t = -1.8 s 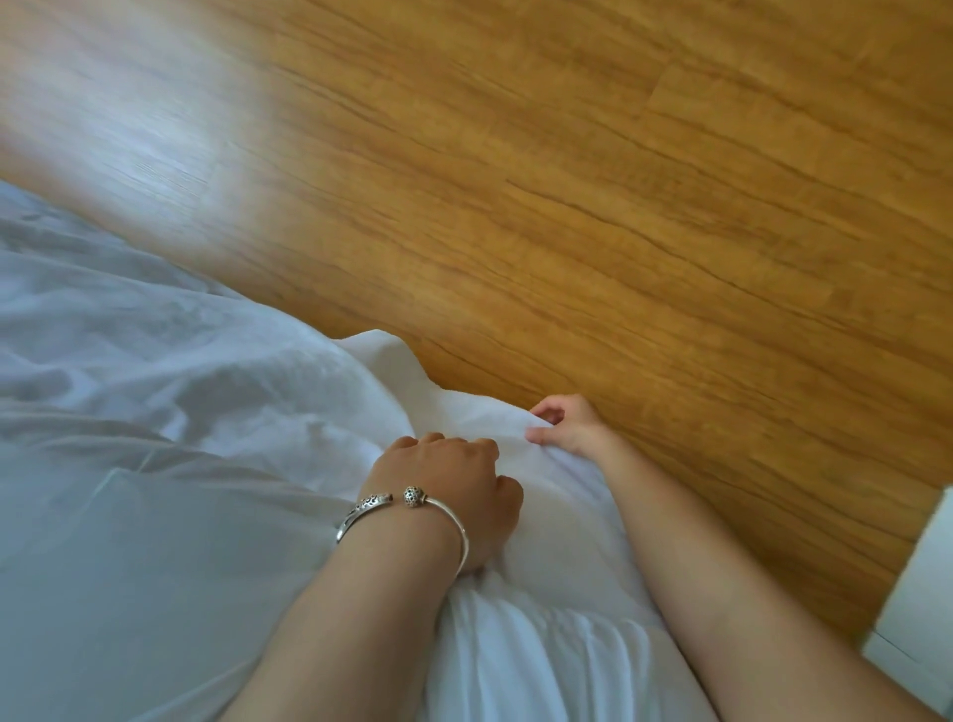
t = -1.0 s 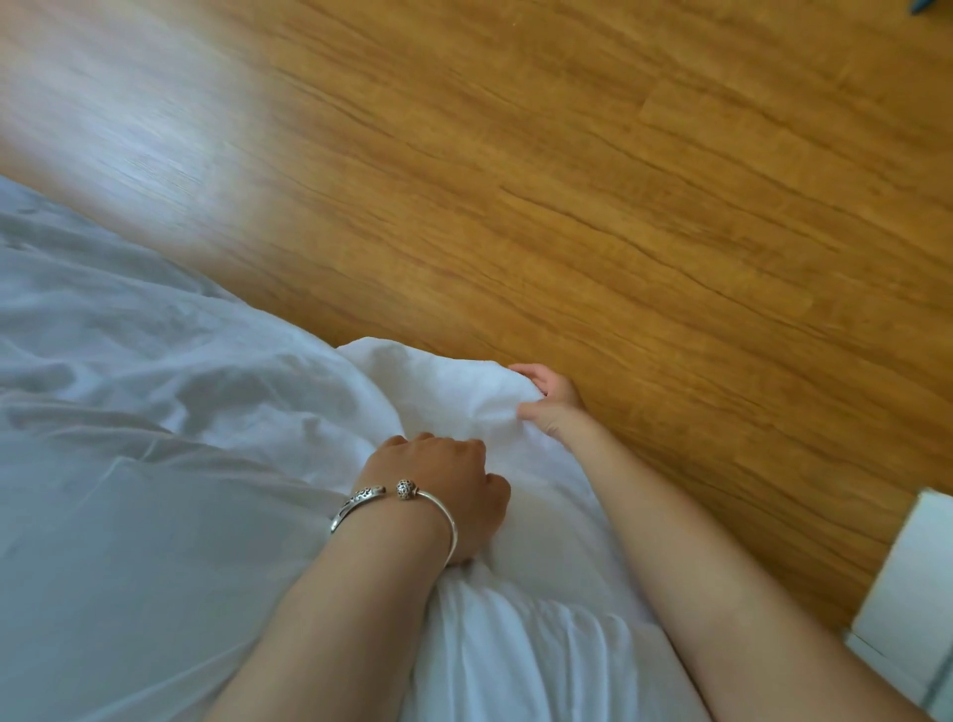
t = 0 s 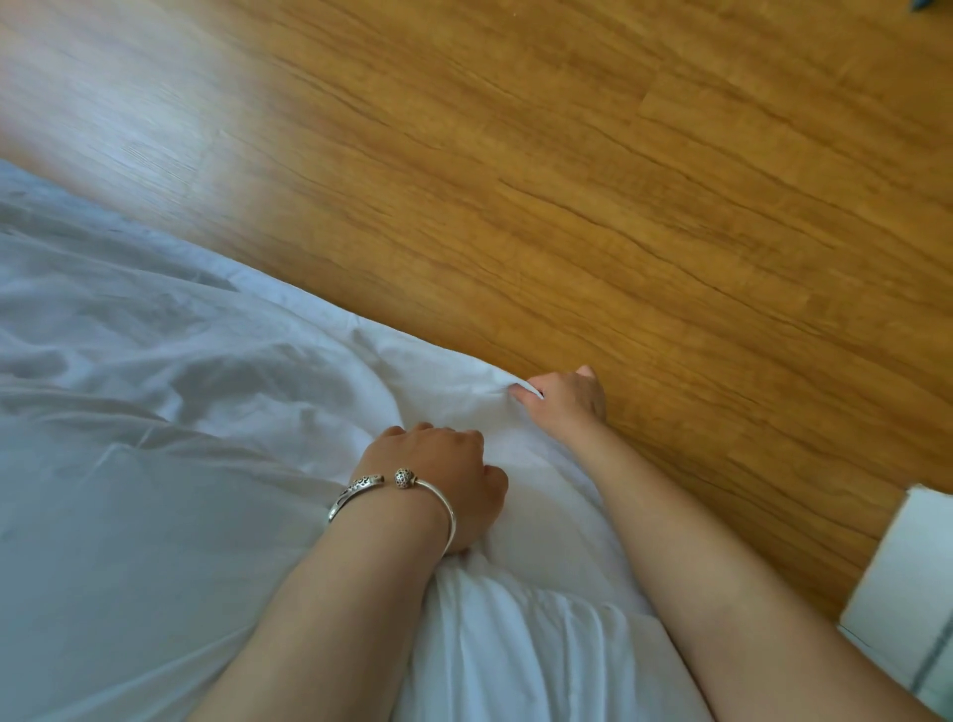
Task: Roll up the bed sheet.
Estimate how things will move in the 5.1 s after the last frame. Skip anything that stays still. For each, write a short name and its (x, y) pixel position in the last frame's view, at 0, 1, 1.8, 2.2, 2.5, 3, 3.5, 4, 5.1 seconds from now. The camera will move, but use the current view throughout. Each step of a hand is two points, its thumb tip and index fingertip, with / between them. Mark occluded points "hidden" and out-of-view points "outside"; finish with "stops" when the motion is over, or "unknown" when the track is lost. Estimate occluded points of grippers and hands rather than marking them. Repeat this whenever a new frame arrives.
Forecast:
white rolled bed sheet (duvet with cover): (253, 476) (145, 543) outside outside outside outside outside outside hidden
left hand: (492, 447)/(480, 442) (502, 395)/(506, 381) (469, 457)/(470, 424) outside outside outside outside outside unknown
right hand: (515, 381)/(538, 412) (594, 553)/(628, 489) outside outside outside unknown

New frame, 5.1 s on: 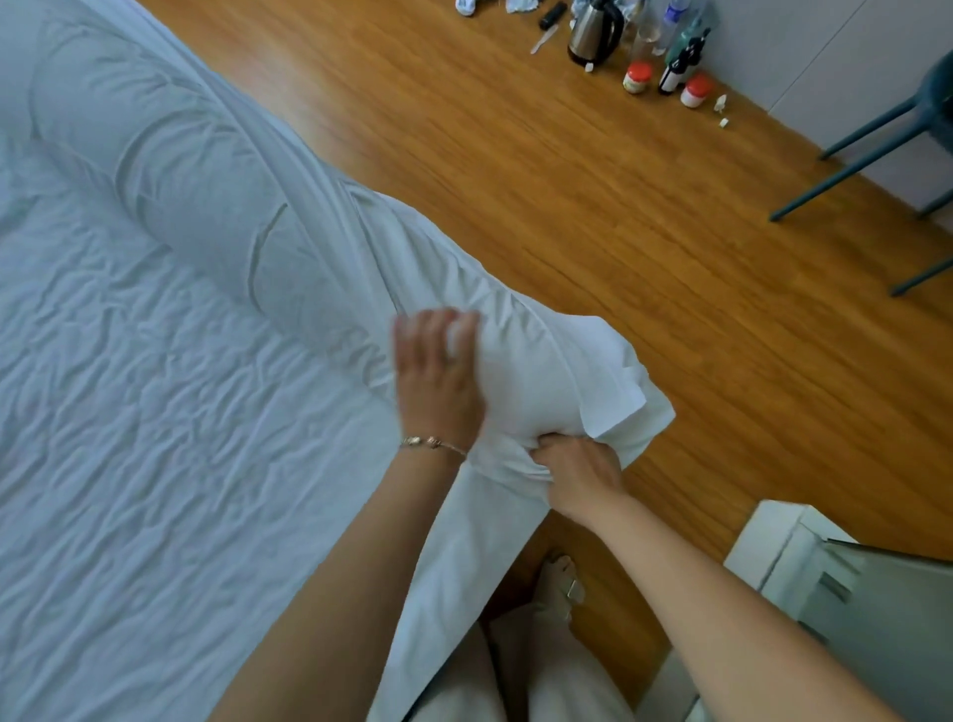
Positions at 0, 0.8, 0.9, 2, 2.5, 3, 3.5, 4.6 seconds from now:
white rolled bed sheet (duvet with cover): (320, 260) (381, 284) (381, 283) (400, 298) (398, 302) (399, 305) (382, 297) (403, 291)
left hand: (450, 358)/(458, 318) (571, 382)/(546, 336) (579, 392)/(548, 343) (571, 392)/(540, 353) (565, 406)/(535, 361) (563, 409)/(534, 365) (558, 413)/(530, 368) (580, 376)/(548, 367)
right hand: (556, 475)/(531, 470) (604, 416)/(617, 382) (604, 404)/(620, 399) (591, 524)/(584, 516) (582, 533)/(564, 530) (566, 527)/(560, 511) (598, 505)/(589, 500) (602, 420)/(601, 402)

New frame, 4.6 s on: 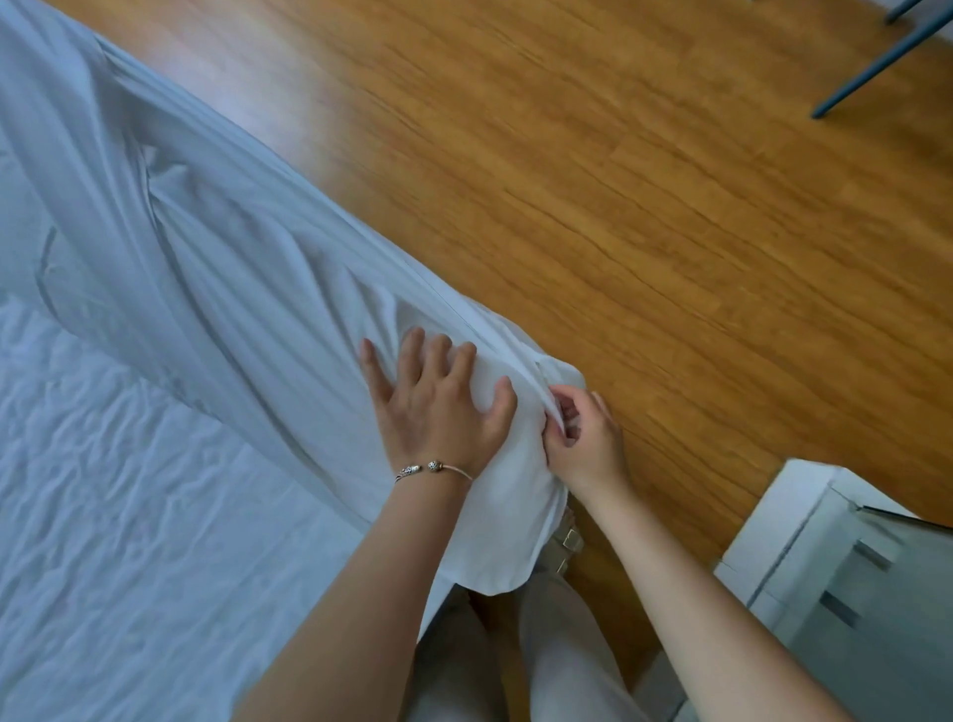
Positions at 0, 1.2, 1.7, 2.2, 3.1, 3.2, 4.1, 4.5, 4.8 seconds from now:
white rolled bed sheet (duvet with cover): (261, 290) (291, 335) (301, 346) (250, 323) (29, 266) (17, 252) outside (2, 271) (8, 270)
left hand: (498, 377)/(464, 366) (492, 392)/(471, 371) (489, 400)/(470, 375) (481, 422)/(458, 381) (165, 404)/(205, 367) (152, 373)/(174, 328) (38, 513)/(31, 500) (107, 365)/(117, 364) (193, 446)/(229, 311)

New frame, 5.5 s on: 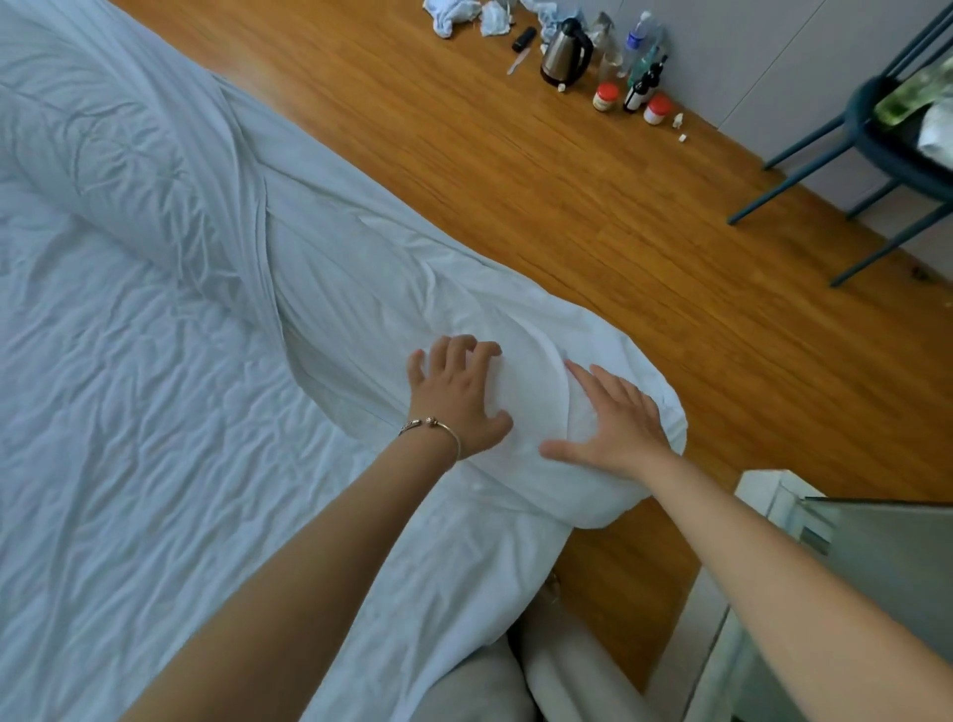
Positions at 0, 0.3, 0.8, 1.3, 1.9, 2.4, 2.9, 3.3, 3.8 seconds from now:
white rolled bed sheet (duvet with cover): (335, 283) (353, 295) (388, 306) (382, 305) (324, 280) (315, 306) (402, 333) (451, 349) (443, 372)
left hand: (504, 406)/(495, 346) (522, 465)/(509, 479) (503, 426)/(470, 419) (463, 407)/(491, 393) (520, 398)/(493, 392) (533, 414)/(511, 414) (619, 357)/(583, 347) (612, 346)/(587, 331) (603, 354)/(586, 327)
right hand: (541, 448)/(572, 364) (552, 439)/(575, 356) (565, 416)/(572, 342) (566, 425)/(572, 355) (514, 518)/(546, 426) (612, 437)/(601, 443) (620, 393)/(622, 393) (630, 400)/(626, 411) (616, 397)/(607, 407)

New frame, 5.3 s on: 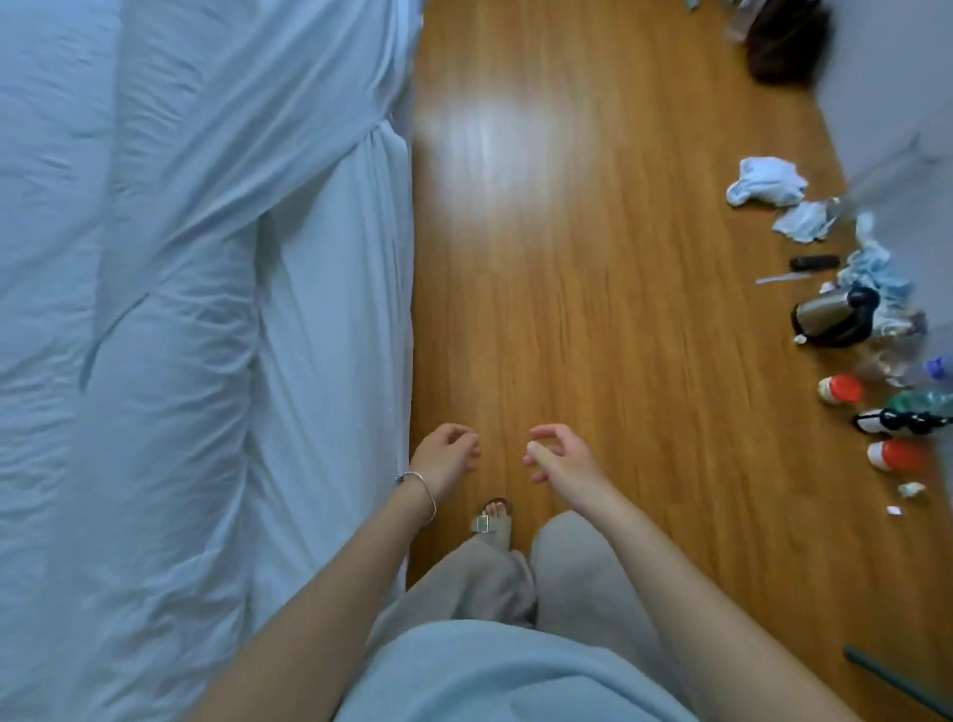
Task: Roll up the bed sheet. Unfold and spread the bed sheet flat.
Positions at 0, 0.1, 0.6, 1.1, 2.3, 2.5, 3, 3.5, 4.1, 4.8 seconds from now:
white rolled bed sheet (duvet with cover): (231, 327) (231, 327) (231, 327) (231, 327) (231, 327) (231, 327) outside outside outside outside
left hand: (474, 432)/(477, 435) (500, 332)/(502, 331) outside outside outside outside outside outside outside outside
right hand: (530, 448)/(529, 440) (558, 351)/(554, 345) outside outside outside outside outside outside outside outside

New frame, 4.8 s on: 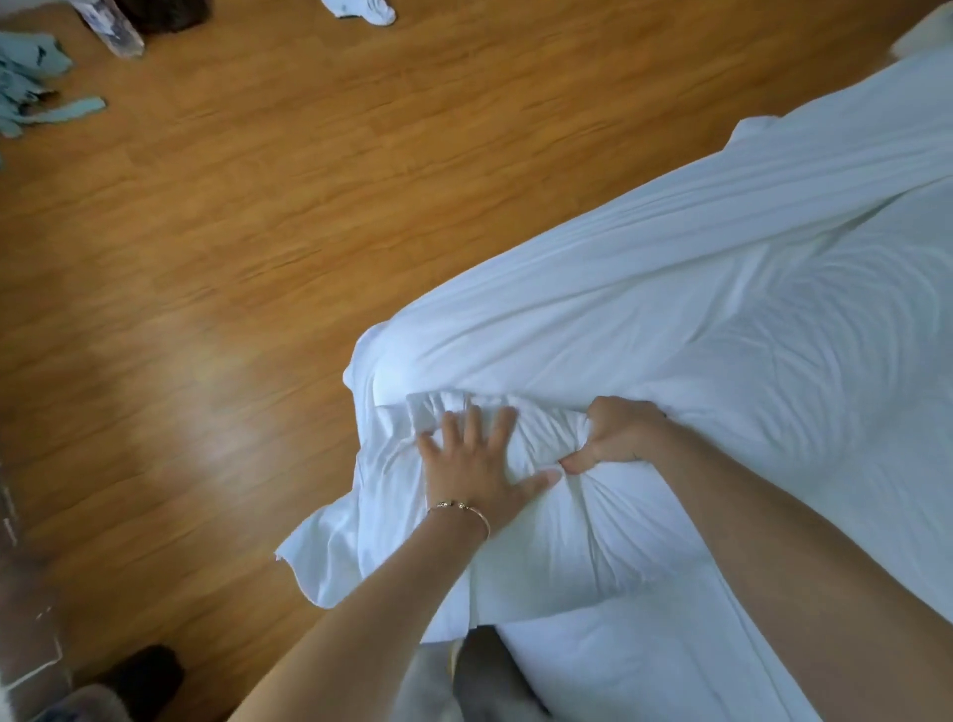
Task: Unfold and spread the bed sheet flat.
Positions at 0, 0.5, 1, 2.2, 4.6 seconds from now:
white rolled bed sheet (duvet with cover): (670, 357) (675, 359) (669, 335) (703, 352) (624, 295)
left hand: (553, 471)/(510, 410) (508, 380)/(489, 389) (525, 461)/(500, 364) (527, 240)/(534, 241) (495, 349)/(479, 338)
right hand: (558, 473)/(587, 445) (570, 546)/(593, 424) (563, 441)/(573, 412) (539, 287)/(566, 300) unknown

